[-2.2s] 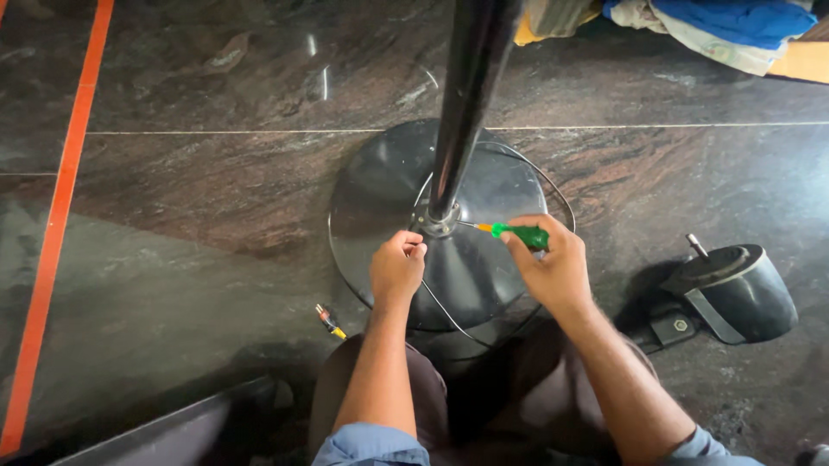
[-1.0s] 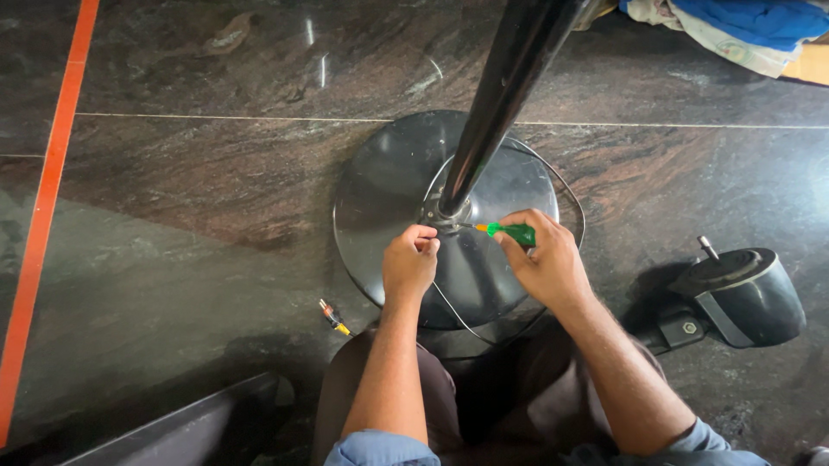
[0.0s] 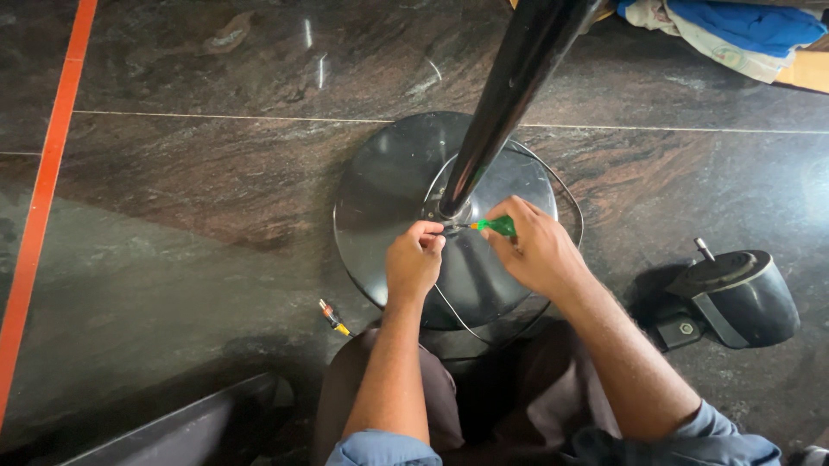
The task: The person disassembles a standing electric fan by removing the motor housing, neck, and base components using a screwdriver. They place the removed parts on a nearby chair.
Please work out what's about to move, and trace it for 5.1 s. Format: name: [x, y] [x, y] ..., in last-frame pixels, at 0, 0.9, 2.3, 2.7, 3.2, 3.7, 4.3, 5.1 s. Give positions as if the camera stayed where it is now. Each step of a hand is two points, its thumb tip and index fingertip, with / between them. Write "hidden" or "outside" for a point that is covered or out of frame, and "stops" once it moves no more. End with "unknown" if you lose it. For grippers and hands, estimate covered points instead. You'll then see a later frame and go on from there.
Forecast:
green-handled screwdriver: [490, 227] [491, 219] [482, 227] [491, 229] [497, 228] [496, 220] [465, 216] [464, 221]
left hand: [441, 236]/[438, 227] [450, 236]/[454, 214] [444, 239]/[451, 220] [462, 232]/[464, 225] [445, 238]/[448, 226] [460, 245]/[460, 224] [457, 232]/[458, 229] [455, 230]/[458, 220]
right hand: [485, 233]/[493, 219] [485, 214]/[492, 206] [479, 195]/[487, 235] [474, 205]/[474, 217] [479, 198]/[475, 230] [469, 201]/[473, 229] [463, 221]/[478, 210] [467, 225]/[472, 207]

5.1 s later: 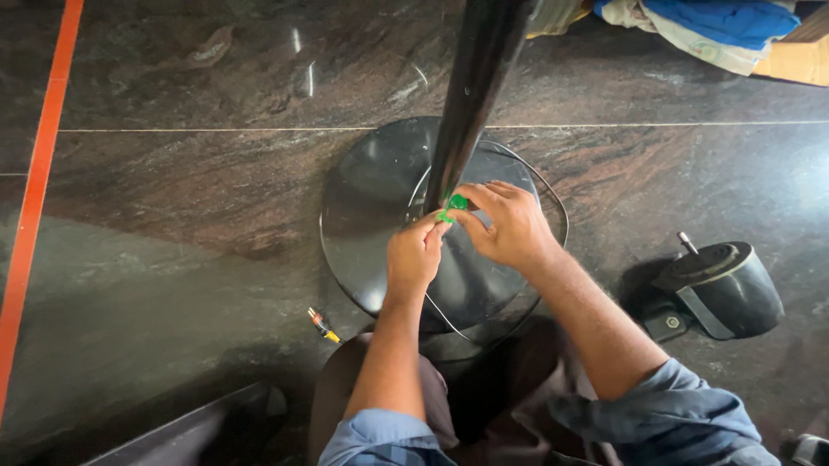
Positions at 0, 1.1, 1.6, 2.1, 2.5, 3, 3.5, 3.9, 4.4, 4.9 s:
left hand: [445, 220]/[447, 210] [443, 233]/[444, 222] [439, 230]/[435, 236] [448, 224]/[447, 218] [449, 224]/[443, 227] [452, 224]/[451, 214] [452, 223]/[446, 208] [449, 218]/[453, 210] [447, 218]/[444, 205] [444, 218]/[448, 204]
right hand: [454, 214]/[458, 196] [462, 194]/[457, 223] [428, 202]/[433, 227] [448, 212]/[465, 202] [446, 215]/[463, 200] [463, 223]/[453, 191] [461, 214]/[453, 193] [457, 210]/[472, 191] [454, 215]/[458, 183] [466, 214]/[460, 182]

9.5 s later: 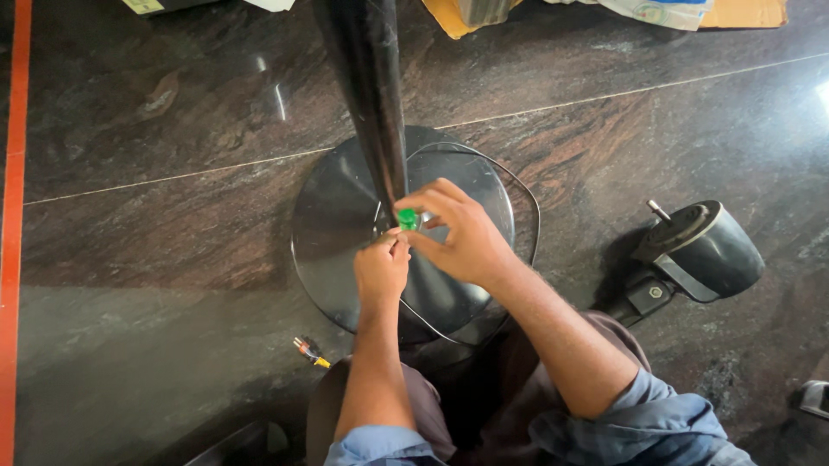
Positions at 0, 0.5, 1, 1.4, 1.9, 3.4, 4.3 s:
green-handled screwdriver: [407, 221] [415, 220] [415, 221] [426, 222] [450, 195] [430, 184] [428, 184]
left hand: [404, 236]/[402, 229] [414, 241]/[407, 231] [409, 241]/[406, 234] [406, 240]/[400, 237] [378, 242]/[376, 237] [398, 247]/[403, 238] [398, 242]/[406, 235]
right hand: [408, 237]/[404, 210] [401, 232]/[406, 208] [418, 228]/[404, 210] [436, 209]/[427, 193] [410, 211]/[421, 151] [390, 197]/[398, 154] [389, 203]/[397, 159]

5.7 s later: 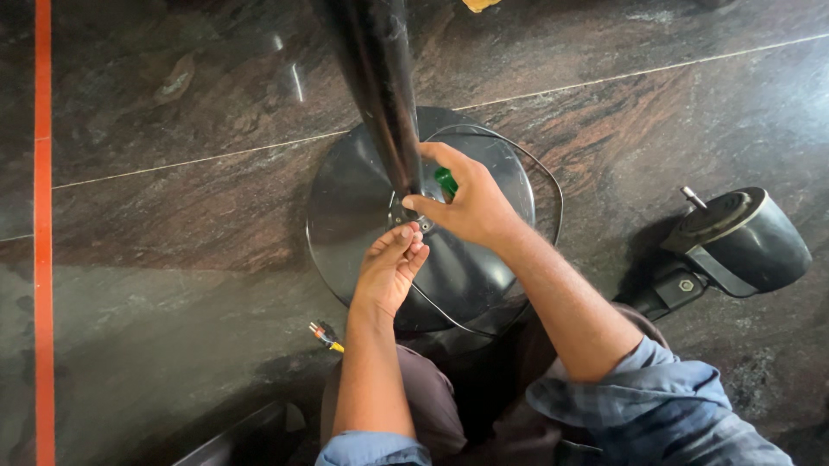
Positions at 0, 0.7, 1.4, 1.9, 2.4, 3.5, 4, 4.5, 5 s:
green-handled screwdriver: [447, 183] [450, 237] [439, 239] [452, 262] [450, 248] [454, 247] [450, 251] [434, 271] [407, 307]
small metal screw: [417, 230] hidden hidden [418, 240] [419, 242] [419, 240] [417, 242] [404, 256] [360, 306]
left hand: [405, 230]/[415, 228] [393, 236]/[398, 234] [399, 239]/[401, 232] [410, 237]/[409, 228] [416, 242]/[419, 234] [412, 245]/[416, 240] [409, 246]/[410, 239] [396, 256]/[398, 245] [354, 312]/[352, 305]
right hand: [410, 203]/[414, 150] [434, 239]/[439, 228] [429, 236]/[430, 229] [427, 237]/[422, 240] [429, 241]/[426, 241] [426, 244]/[426, 239] [422, 249]/[423, 239] [410, 264]/[410, 253] [371, 314]/[366, 300]

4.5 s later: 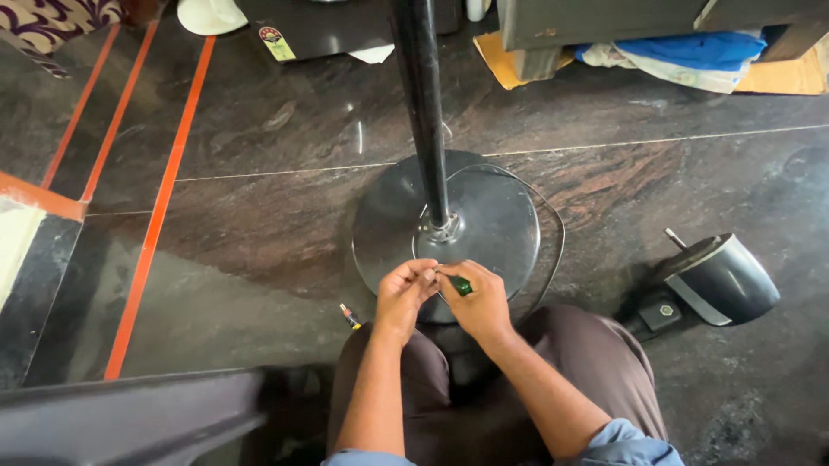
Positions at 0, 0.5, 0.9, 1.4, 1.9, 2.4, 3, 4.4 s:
green-handled screwdriver: [460, 286] [431, 307] [356, 356] outside outside outside outside [401, 290]
small metal screw: [437, 271] [392, 300] [312, 373] outside hidden hidden hidden hidden
left hand: [430, 271]/[434, 263] [387, 306]/[387, 299] [311, 373]/[305, 368] outside outside outside outside [388, 327]/[401, 311]
right hand: [440, 277]/[441, 267] [401, 307]/[398, 295] [320, 385]/[313, 371] outside outside outside outside [378, 244]/[375, 235]

